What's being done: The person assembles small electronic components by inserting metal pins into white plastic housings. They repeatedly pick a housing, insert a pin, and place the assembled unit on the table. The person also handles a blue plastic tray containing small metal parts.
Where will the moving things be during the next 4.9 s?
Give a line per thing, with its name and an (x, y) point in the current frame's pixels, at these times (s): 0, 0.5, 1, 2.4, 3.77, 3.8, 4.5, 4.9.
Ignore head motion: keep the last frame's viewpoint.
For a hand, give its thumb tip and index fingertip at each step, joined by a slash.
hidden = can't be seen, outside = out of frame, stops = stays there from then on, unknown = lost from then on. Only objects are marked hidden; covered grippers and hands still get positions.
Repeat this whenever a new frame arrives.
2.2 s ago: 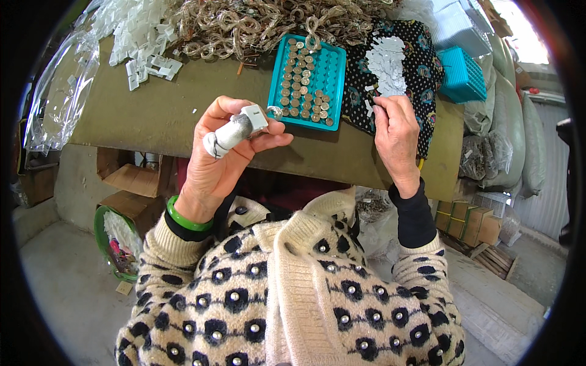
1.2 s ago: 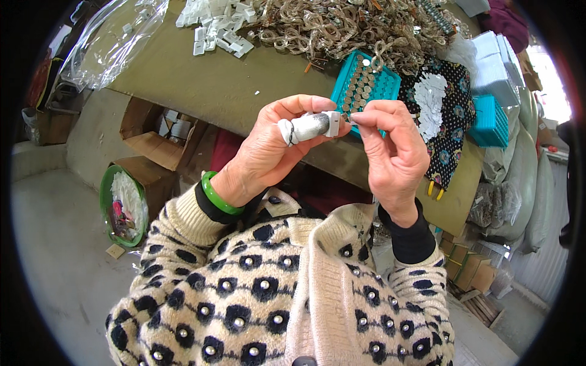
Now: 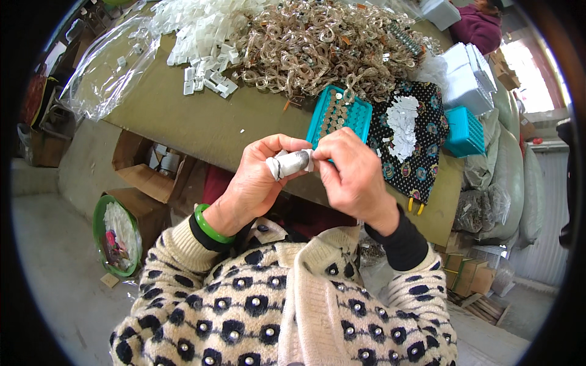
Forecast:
white plastic housing with coiled wire: (309, 161) (302, 145) hidden hidden hidden hidden hidden hidden
coiled wire with small metal contact board: (349, 92) (355, 93) (349, 104) (335, 156) (313, 166) (314, 165) (298, 156) (334, 142)
white hinged plastic housing: hidden hidden hidden hidden hidden hidden (223, 85) (310, 134)
bunch of white plastic housings: hidden hidden hidden hidden hidden hidden (188, 94) (266, 137)
left hand: (297, 152)/(307, 143) (284, 130)/(297, 133) (310, 120)/(319, 107) (288, 138)/(301, 133) (233, 107)/(234, 99) (215, 97)/(217, 87) (211, 84)/(207, 72) (294, 143)/(297, 124)
right hand: (322, 156)/(324, 154) (362, 91)/(364, 87) (364, 107)/(359, 104) (325, 153)/(326, 144) (311, 154)/(313, 142) (311, 153)/(313, 142) (302, 135)/(297, 128) (339, 125)/(335, 117)

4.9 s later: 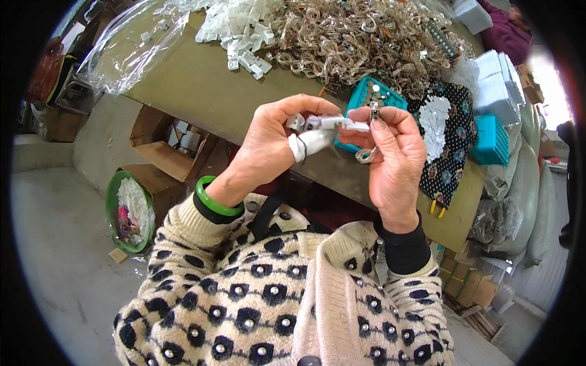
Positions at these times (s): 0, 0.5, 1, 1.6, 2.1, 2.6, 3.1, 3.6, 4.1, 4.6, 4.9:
coiled wire with small metal contact board: (370, 135) (366, 120) (356, 132) (362, 150) (358, 135) (357, 146) (334, 147) (330, 139) (332, 128) (333, 164) (310, 127)
white hinged plastic housing: (346, 124) (336, 110) (341, 116) (334, 111) (326, 114) (319, 107) (318, 110) (315, 107) (312, 108) (310, 106) (330, 146)
bunch of white plastic housings: (300, 123) (300, 122) (302, 128) (298, 129) (313, 147) (308, 141) hidden hidden hidden (306, 142) (292, 159)
left hand: (329, 131)/(334, 112) (322, 120)/(336, 103) (323, 131)/(334, 107) (331, 131)/(330, 111) (320, 124)/(325, 118) (312, 114)/(317, 107) (316, 122)/(313, 108) (312, 116)/(311, 107) (309, 119)/(305, 110) (305, 116)/(311, 108) (327, 162)/(325, 146)
right hand: (378, 118)/(374, 109) (374, 124)/(374, 115) (364, 133)/(366, 130) (350, 139)/(349, 131) (355, 127)/(360, 121) (334, 139)/(343, 137) (332, 146)/(341, 143) (330, 145)/(336, 140) (334, 126)/(340, 127) (334, 138)/(328, 136) (331, 157)/(330, 146)

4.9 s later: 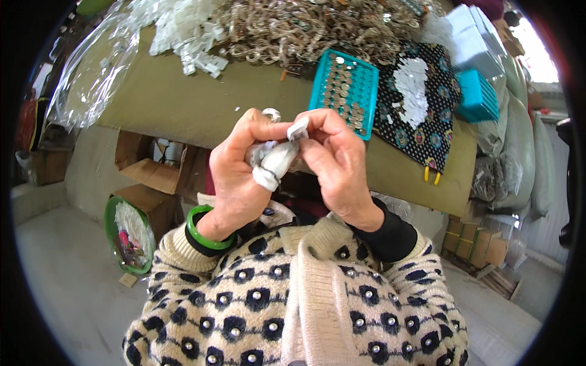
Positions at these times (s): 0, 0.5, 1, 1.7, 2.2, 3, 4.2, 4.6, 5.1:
coiled wire with small metal contact board: (271, 115) (296, 177) (314, 166) (305, 155) (309, 159) (309, 167) (324, 164) stops
white hinged plastic housing: (298, 131) (299, 130) (314, 125) (323, 106) (328, 108) (330, 116) (329, 110) (323, 122) (323, 120)
bunch of white plastic housings: (259, 152) (265, 148) (288, 129) (291, 121) (292, 126) (289, 129) hidden hidden hidden
small metal button cell: hidden hidden hidden (351, 110) (326, 115) (327, 123) hidden hidden hidden
left hand: (297, 148)/(291, 132) (292, 142)/(297, 126) (313, 129)/(308, 124) (312, 119)/(318, 101) (325, 127)/(325, 108) (322, 126)/(322, 117) (308, 121)/(320, 109) (306, 128)/(312, 121) (310, 137)/(315, 123)
right hand: (301, 142)/(297, 130) (373, 113)/(375, 108) (366, 112)/(369, 110) (354, 111)/(354, 105) (341, 122)/(333, 108) (353, 123)/(353, 116) (337, 115)/(342, 108) (324, 134)/(330, 121) (322, 130)/(320, 96)

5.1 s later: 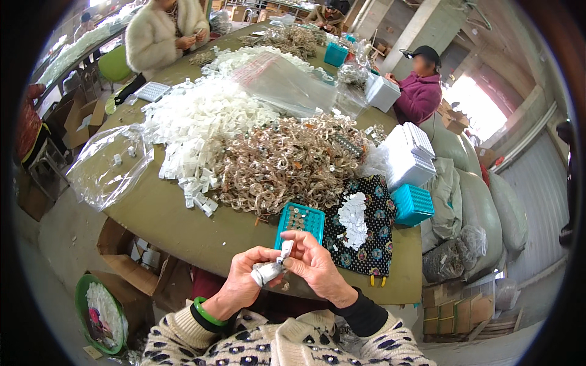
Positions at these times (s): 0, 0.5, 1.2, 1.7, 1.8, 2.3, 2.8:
coiled wire with small metal contact board: (285, 285) (280, 283) (280, 284) (286, 286) (285, 279) (276, 284) (271, 288)
small white plastic tab: hidden hidden hidden hidden (331, 244) (336, 245) (287, 256)
left hand: (277, 265)/(279, 256) (265, 256)/(276, 249) (270, 255)/(270, 257) (259, 253)/(269, 247) (259, 255)/(271, 246) (263, 254)/(278, 242) (266, 256)/(280, 245)
right hand: (284, 260)/(283, 238) (286, 244)/(284, 234) (274, 262)/(275, 247) (296, 270)/(297, 251) (330, 250)/(330, 243) (338, 246)/(338, 244) (295, 257)/(292, 254)

